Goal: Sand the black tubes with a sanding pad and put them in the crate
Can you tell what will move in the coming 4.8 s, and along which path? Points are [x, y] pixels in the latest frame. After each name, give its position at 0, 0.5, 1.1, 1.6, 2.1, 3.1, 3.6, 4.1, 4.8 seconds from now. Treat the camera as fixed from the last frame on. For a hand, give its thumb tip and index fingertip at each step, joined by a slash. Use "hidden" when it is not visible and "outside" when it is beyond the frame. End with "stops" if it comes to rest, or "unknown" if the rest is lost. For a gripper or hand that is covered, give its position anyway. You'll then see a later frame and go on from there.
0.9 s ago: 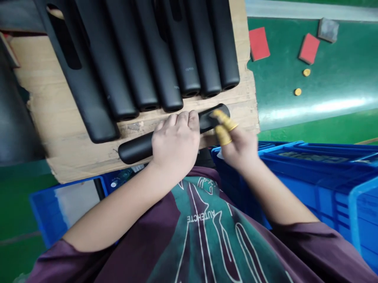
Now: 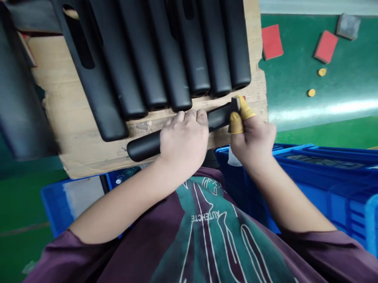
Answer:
black plastic tube: [183, 132] [183, 133] [181, 128] [181, 133] [181, 130] [188, 134] [188, 133] [192, 137] [190, 134]
red and dark gray sanding pad: [235, 106] [218, 115] [216, 110] [220, 119] [238, 101] [235, 115] [220, 118] [237, 118] [224, 120]
left hand: [198, 132]/[199, 120] [199, 131]/[200, 119] [202, 131]/[202, 112] [203, 132]/[202, 112] [204, 131]/[202, 113] [204, 131]/[206, 115] [215, 135]/[207, 116] [211, 137]/[209, 120] [209, 135]/[209, 119]
right hand: [227, 125]/[222, 109] [222, 128]/[216, 111] [220, 125]/[212, 112] [227, 123]/[215, 114] [227, 122]/[219, 107] [228, 124]/[224, 105] [229, 124]/[223, 109] [229, 126]/[227, 112] [224, 131]/[221, 115]

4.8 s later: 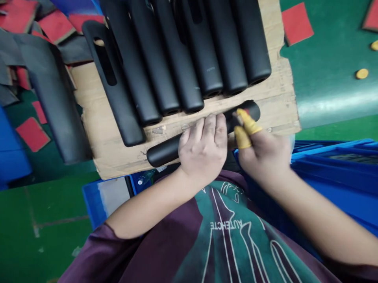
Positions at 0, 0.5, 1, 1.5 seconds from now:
black plastic tube: [203, 134] [202, 132] [208, 127] [200, 130]
red and dark gray sanding pad: [240, 117] [263, 113] [310, 104] [296, 110]
left hand: [225, 135]/[223, 118] [229, 135]/[226, 114] [232, 131]/[227, 108] [229, 129]/[221, 107]
right hand: [241, 129]/[237, 112] [265, 116]/[258, 97] [344, 86]/[270, 87] [339, 100]/[259, 108]

